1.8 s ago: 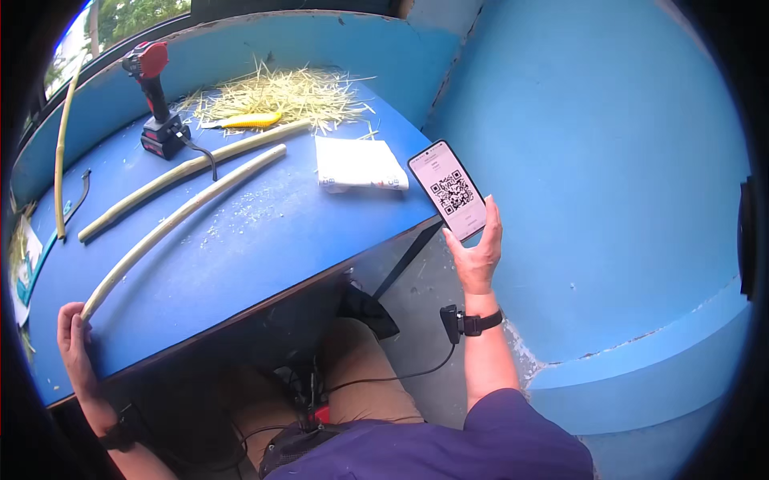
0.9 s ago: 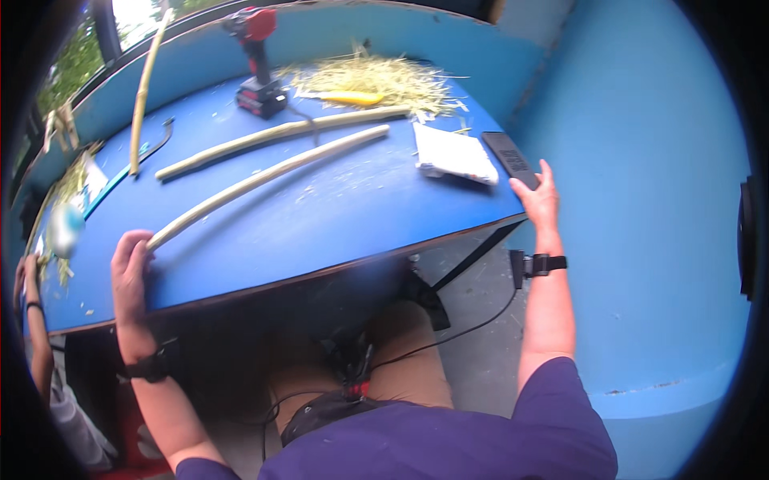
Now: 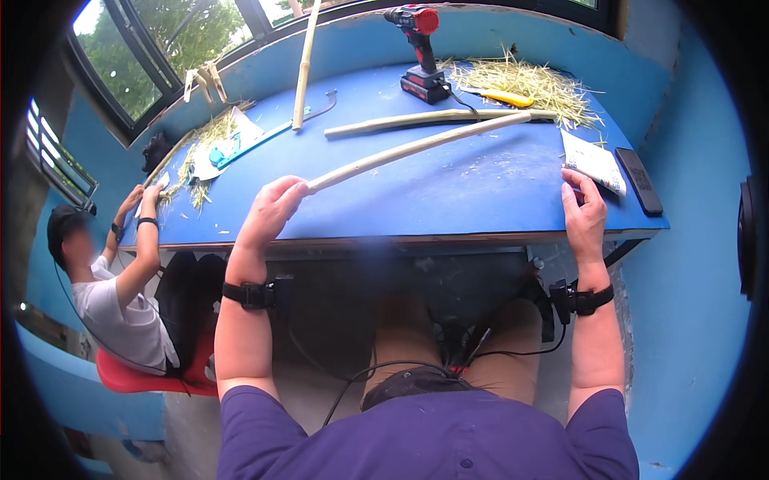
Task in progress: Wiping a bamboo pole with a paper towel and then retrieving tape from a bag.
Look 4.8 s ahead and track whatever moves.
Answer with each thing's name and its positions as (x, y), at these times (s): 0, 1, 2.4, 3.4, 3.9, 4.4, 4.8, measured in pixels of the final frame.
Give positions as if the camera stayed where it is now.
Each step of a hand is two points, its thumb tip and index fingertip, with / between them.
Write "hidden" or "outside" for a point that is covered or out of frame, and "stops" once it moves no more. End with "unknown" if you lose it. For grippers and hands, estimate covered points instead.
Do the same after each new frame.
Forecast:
pale curved bamboo pole: (416, 146) (386, 147) (434, 135) (437, 169) (311, 129) (470, 195) (490, 205)
folded white paper sheet: (594, 163) (594, 163) (581, 159) (586, 110) (664, 152) (589, 136) (559, 174)
left hand: (307, 186)/(310, 194) (283, 192)/(283, 205) (330, 212)/(342, 218) (332, 245)/(344, 254) (274, 255)/(280, 256) (363, 260)/(362, 263) (403, 252)/(398, 253)
right hand: (565, 187)/(564, 172) (567, 185)/(565, 172) (598, 175)/(589, 136) (606, 153)/(597, 129) (673, 172)/(669, 166) (608, 174)/(600, 145) (581, 202)/(564, 173)

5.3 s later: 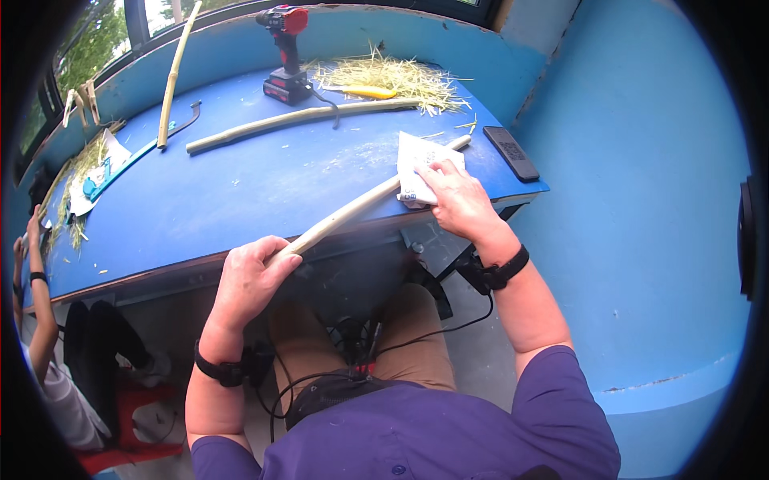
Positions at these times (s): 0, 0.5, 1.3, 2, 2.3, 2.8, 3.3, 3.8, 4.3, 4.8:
pale curved bamboo pole: (370, 198) (371, 197) (370, 198) (364, 200) (367, 200) (352, 205) (351, 204) (354, 202) stops
folded white paper sheet: (427, 168) (446, 161) (426, 173) (458, 160) (475, 152) (452, 161) (469, 153) (494, 135) (487, 136) (435, 166)
left hand: (295, 258)/(287, 252) (295, 255)/(288, 246) (296, 255)/(289, 246) (272, 267)/(267, 256) (272, 270)/(265, 257) (269, 265)/(262, 254) (270, 263)/(265, 255) (270, 270)/(262, 258) (267, 271)/(260, 259) (272, 260)/(265, 250)
right hand: (441, 202)/(421, 167) (447, 186)/(433, 161) (431, 199)/(413, 171) (453, 175)/(447, 154) (466, 167)/(456, 146) (446, 173)/(443, 158) (452, 170)/(450, 153) (504, 158)/(494, 130) (499, 163)/(487, 135) (452, 187)/(429, 159)

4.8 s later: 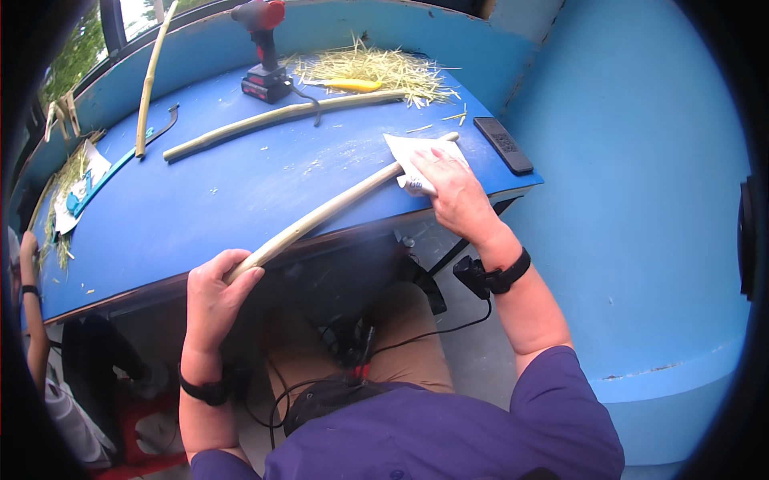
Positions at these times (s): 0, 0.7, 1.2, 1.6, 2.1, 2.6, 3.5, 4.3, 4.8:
pale curved bamboo pole: (339, 202) (341, 202) (339, 202) (338, 200) (333, 195) (331, 202) (387, 169) (372, 178) (377, 173)
folded white paper sheet: (423, 162) (412, 168) (408, 164) (409, 166) (382, 178) (380, 182) (342, 206) (363, 196) (330, 207)
left hand: (255, 272)/(248, 262) (268, 268)/(260, 258) (268, 269)/(262, 253) (255, 269)/(247, 257) (277, 247)/(268, 234) (285, 236)/(282, 224) (286, 228)/(282, 221) (282, 228)/(280, 222) (279, 230)/(278, 222)
right hand: (442, 184)/(417, 155) (409, 197)/(397, 166) (419, 193)/(397, 163) (412, 196)/(397, 167) (398, 204)/(370, 173) (387, 216)/(360, 183) (343, 234)/(326, 207) (355, 225)/(335, 195) (337, 236)/(311, 207)

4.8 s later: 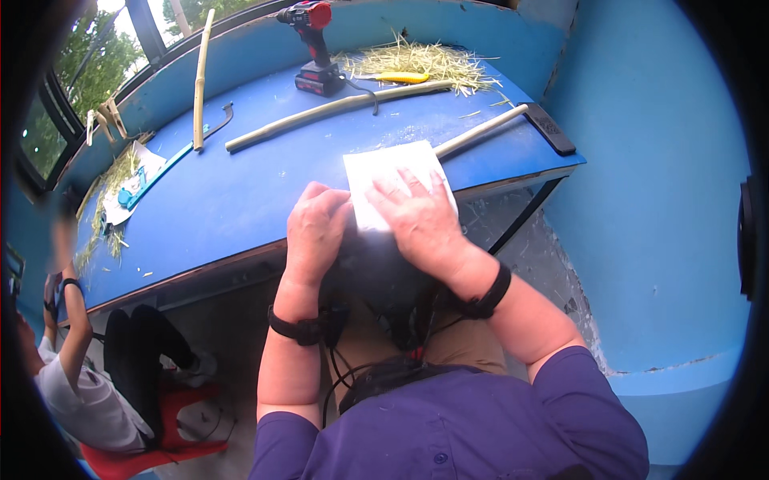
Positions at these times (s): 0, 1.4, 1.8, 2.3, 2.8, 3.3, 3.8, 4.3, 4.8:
pale curved bamboo pole: (439, 152) (423, 164) (432, 159) (422, 162) (419, 162) (424, 160) (412, 164) (388, 168) (388, 167)
folded white paper sheet: (396, 185) (436, 162) (424, 168) (466, 154) (486, 139) (506, 131) (510, 126) (512, 115) (505, 125)
left hand: (350, 206)/(348, 200) (351, 205)/(349, 196) (350, 207)/(347, 199) (354, 207)/(348, 197) (334, 214)/(329, 204) (336, 213)/(330, 203) (327, 216)/(321, 204) (282, 230)/(278, 216) (283, 228)/(279, 214)
right hand: (403, 211)/(379, 186) (440, 186)/(423, 159) (424, 195)/(409, 167) (453, 180)/(439, 152) (482, 162)/(466, 135) (500, 153)/(483, 130) (521, 147)/(504, 123) (526, 135)/(509, 109) (506, 144)/(491, 124)

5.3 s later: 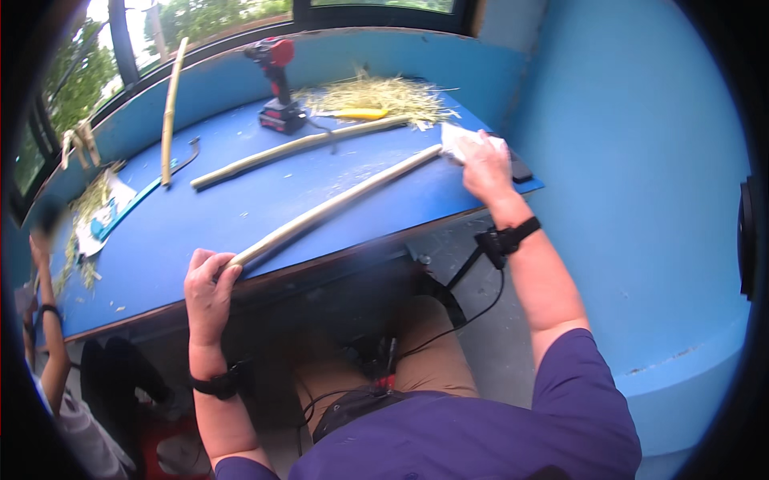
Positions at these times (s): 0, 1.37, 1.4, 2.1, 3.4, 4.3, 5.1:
pale curved bamboo pole: (334, 203) (133, 293) (137, 299) (139, 327) (111, 257) (146, 247) (162, 116)
folded white paper sheet: (469, 144) (459, 163) stops
left hand: (231, 269)/(229, 260) (137, 387)/(150, 399) (136, 394)/(150, 406) (151, 435)/(166, 446) (121, 371)/(131, 365) (129, 324)/(154, 331) (169, 193)/(172, 198)
right hand: (470, 162)/(459, 142) (425, 159)/(425, 144) (425, 158)/(425, 143) (426, 157)/(425, 143) (431, 159)/(429, 144) (433, 161)/(430, 145) (431, 167)/(428, 150)

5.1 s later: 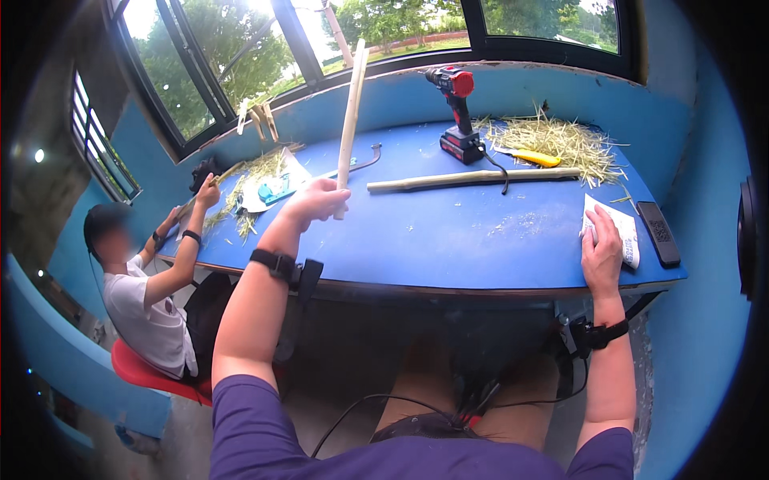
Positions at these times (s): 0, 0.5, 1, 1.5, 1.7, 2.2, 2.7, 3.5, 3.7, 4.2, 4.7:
pale curved bamboo pole: (350, 125) (375, 106) (374, 113) stops
left hand: (347, 189)/(349, 193) (376, 160)/(365, 160) (371, 160)/(363, 165) (357, 163)/(352, 163) (364, 157)/(357, 163) (352, 275)/(353, 271) (348, 259)/(331, 232) (374, 282)/(359, 234) (354, 299)/(335, 249) (302, 311)/(284, 286) (313, 284)/(292, 259)

